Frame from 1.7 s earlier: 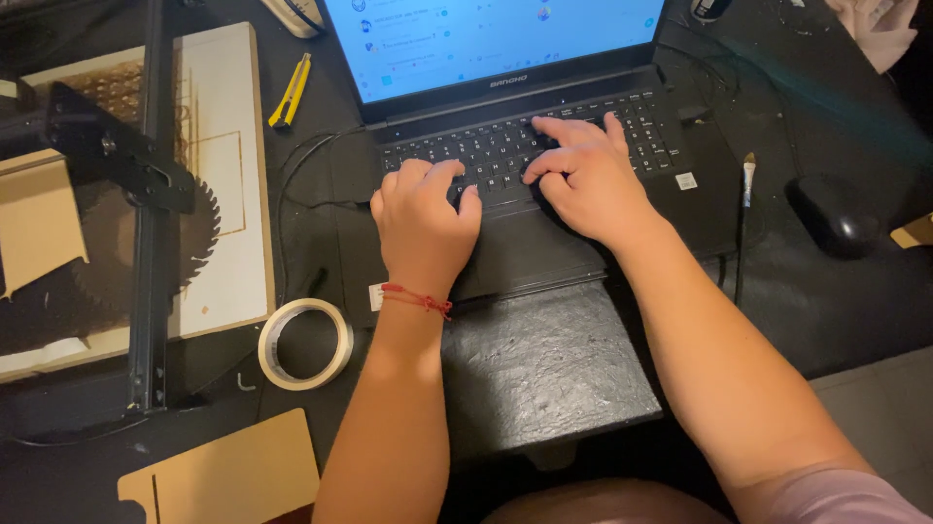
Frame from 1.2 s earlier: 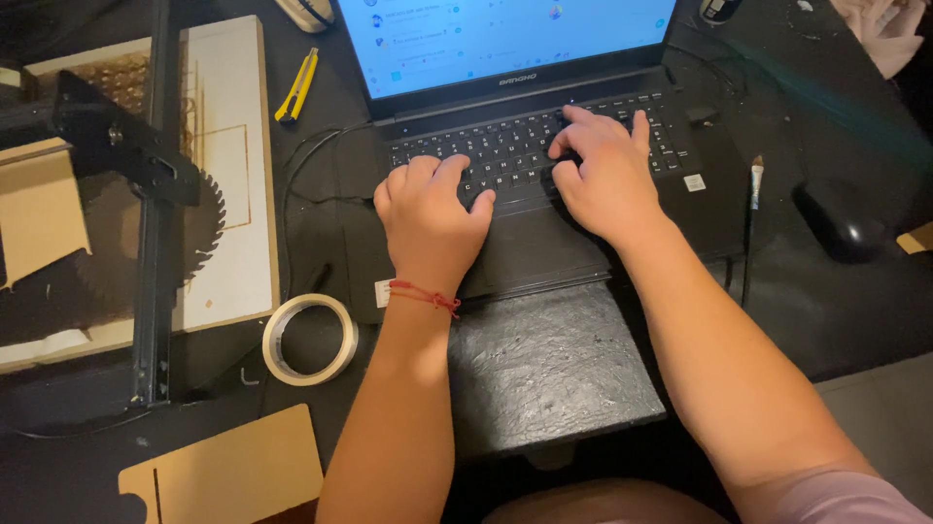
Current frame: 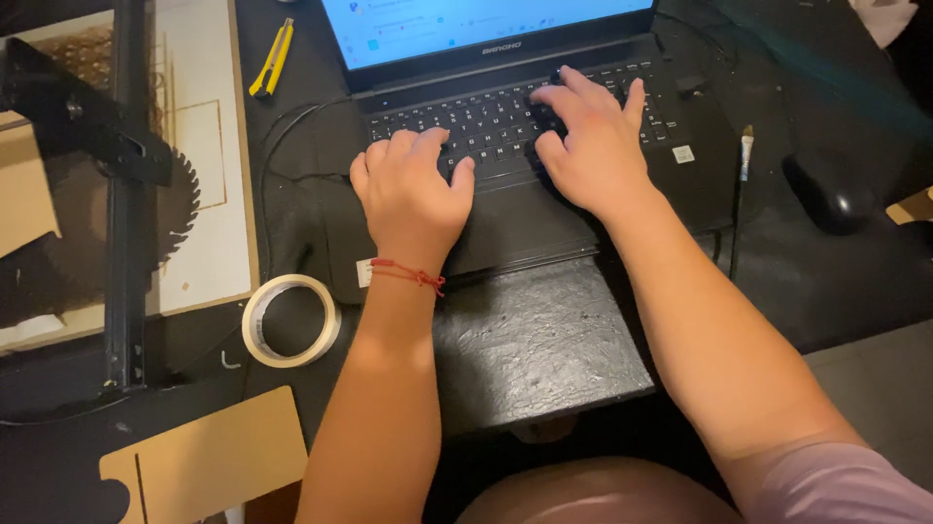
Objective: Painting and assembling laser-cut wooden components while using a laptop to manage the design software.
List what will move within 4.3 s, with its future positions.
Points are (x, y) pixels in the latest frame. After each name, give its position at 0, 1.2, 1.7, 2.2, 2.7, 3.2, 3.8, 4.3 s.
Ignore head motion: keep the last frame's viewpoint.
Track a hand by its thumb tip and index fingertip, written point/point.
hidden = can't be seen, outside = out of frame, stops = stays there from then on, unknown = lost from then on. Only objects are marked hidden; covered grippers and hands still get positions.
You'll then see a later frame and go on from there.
left hand: (465, 163)/(444, 137) (469, 164)/(447, 134) (468, 164)/(447, 135) (463, 159)/(440, 131) (465, 166)/(445, 132) (443, 166)/(445, 180) (452, 176)/(443, 135) (454, 171)/(442, 136)
right hand: (554, 139)/(534, 102) (554, 143)/(534, 129) (550, 142)/(532, 120) (545, 139)/(523, 104) (534, 158)/(495, 137) (548, 147)/(526, 157) (561, 138)/(539, 129) (558, 136)/(536, 127)

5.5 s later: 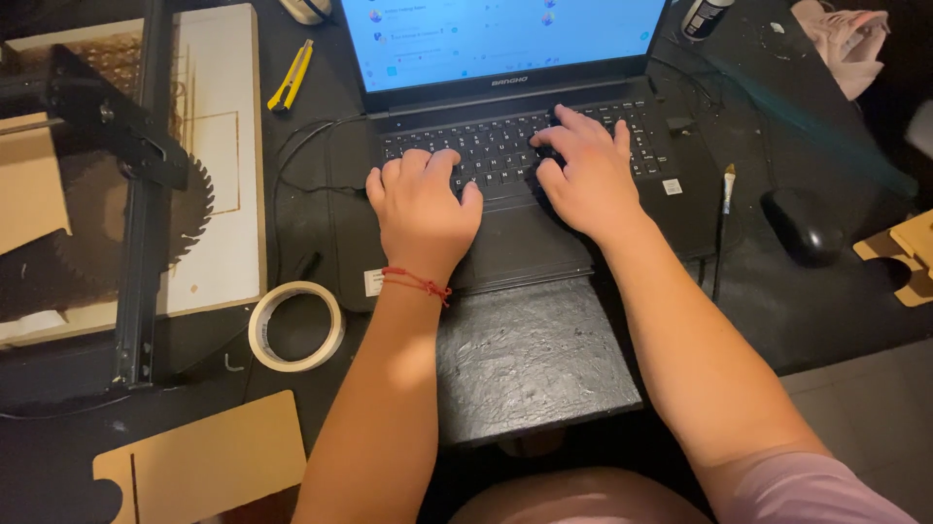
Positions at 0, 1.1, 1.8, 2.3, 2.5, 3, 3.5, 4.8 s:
left hand: (465, 187)/(454, 159) (466, 186)/(455, 156) (459, 186)/(455, 167) (453, 188)/(453, 181) (453, 188)/(456, 177) (462, 185)/(453, 151) (467, 185)/(453, 149) (471, 187)/(457, 159)
right hand: (551, 162)/(537, 147) (557, 169)/(536, 148) (557, 170)/(533, 145) (553, 170)/(526, 162) (557, 166)/(535, 147) (573, 156)/(563, 176) (577, 158)/(558, 182) (527, 166)/(530, 155)

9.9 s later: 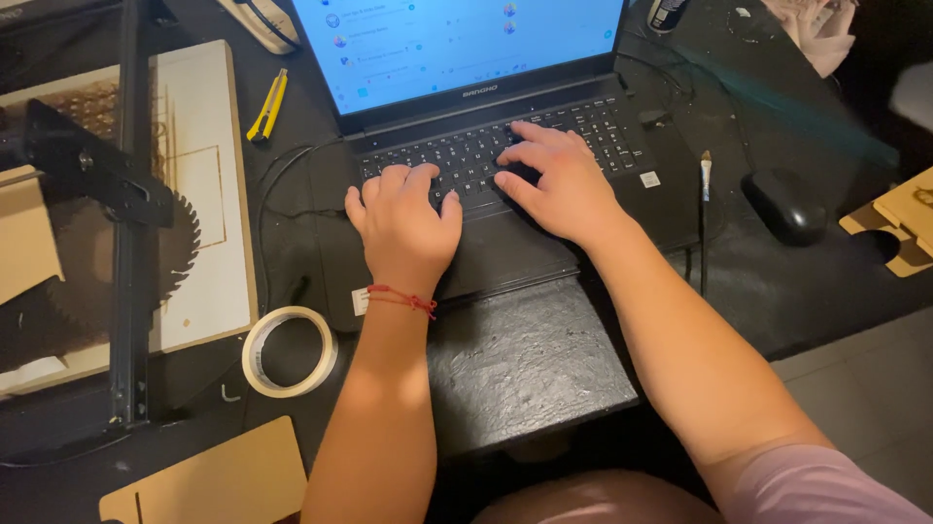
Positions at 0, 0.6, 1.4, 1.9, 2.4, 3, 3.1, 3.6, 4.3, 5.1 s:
left hand: (449, 196)/(433, 172) (449, 197)/(432, 173) (450, 197)/(433, 173) (448, 197)/(431, 173) (448, 197)/(432, 172) (419, 199)/(428, 173) (414, 198)/(425, 174) (421, 197)/(433, 201) (449, 200)/(440, 183) (450, 196)/(435, 167)
right hand: (499, 174)/(502, 161) (500, 175)/(502, 161) (500, 175)/(502, 161) (498, 172)/(501, 159) (499, 174)/(501, 161) (509, 175)/(502, 161) (510, 175)/(502, 161) (509, 174)/(502, 162) (497, 173)/(503, 147) (486, 197)/(481, 170)

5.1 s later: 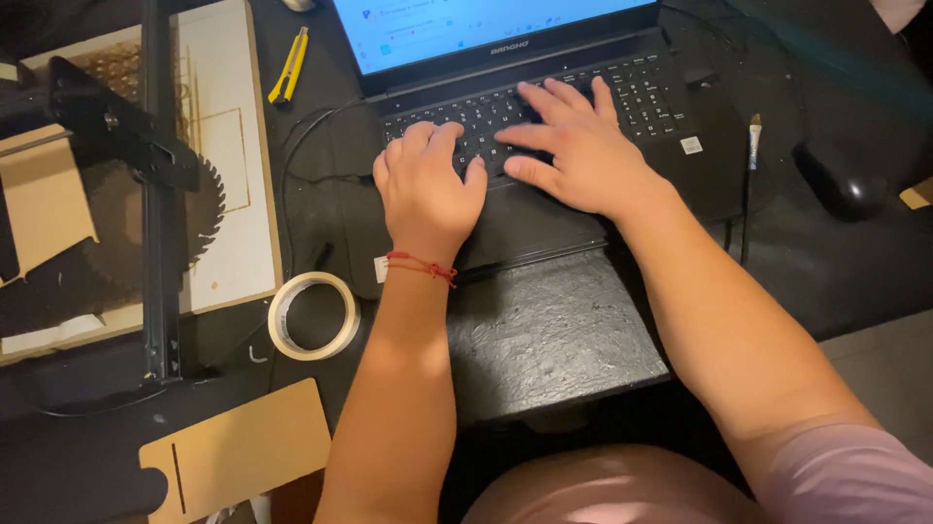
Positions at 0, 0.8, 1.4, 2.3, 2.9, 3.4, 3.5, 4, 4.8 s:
right hand: (511, 163)/(506, 135) (545, 131)/(554, 141) (544, 129)/(548, 136) (549, 134)/(549, 133) (552, 135)/(548, 126) (560, 137)/(554, 125) (560, 139)/(556, 134) (563, 140)/(544, 121) (557, 147)/(540, 139)

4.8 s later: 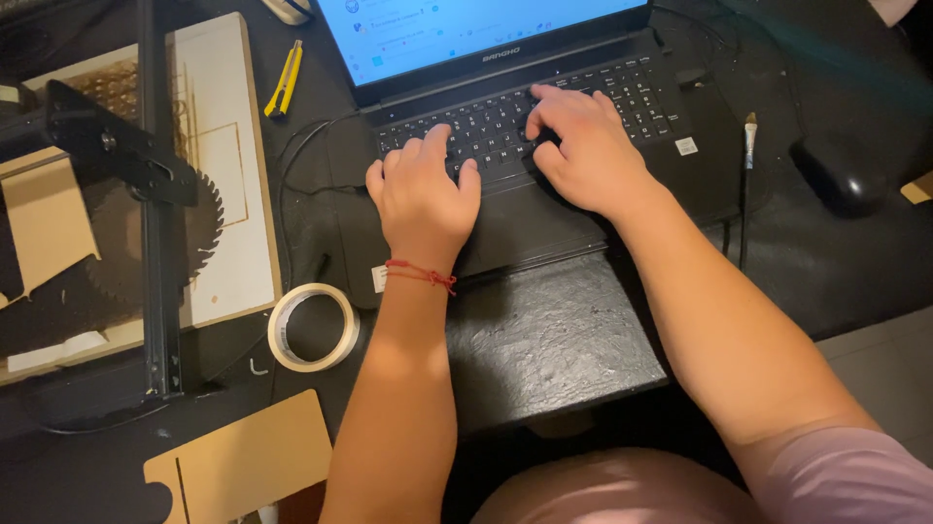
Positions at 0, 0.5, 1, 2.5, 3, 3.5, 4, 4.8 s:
left hand: (468, 163)/(446, 131) (475, 167)/(440, 130) (479, 160)/(457, 133) (492, 169)/(470, 138) (645, 179)/(602, 137) (577, 147)/(537, 108) (448, 180)/(443, 108) (478, 166)/(453, 130)
right hand: (552, 150)/(535, 143) (542, 145)/(528, 120) (534, 147)/(518, 122) (661, 89)/(624, 76) (691, 154)/(688, 120) (641, 134)/(616, 93) (607, 124)/(569, 103) (563, 138)/(540, 138)

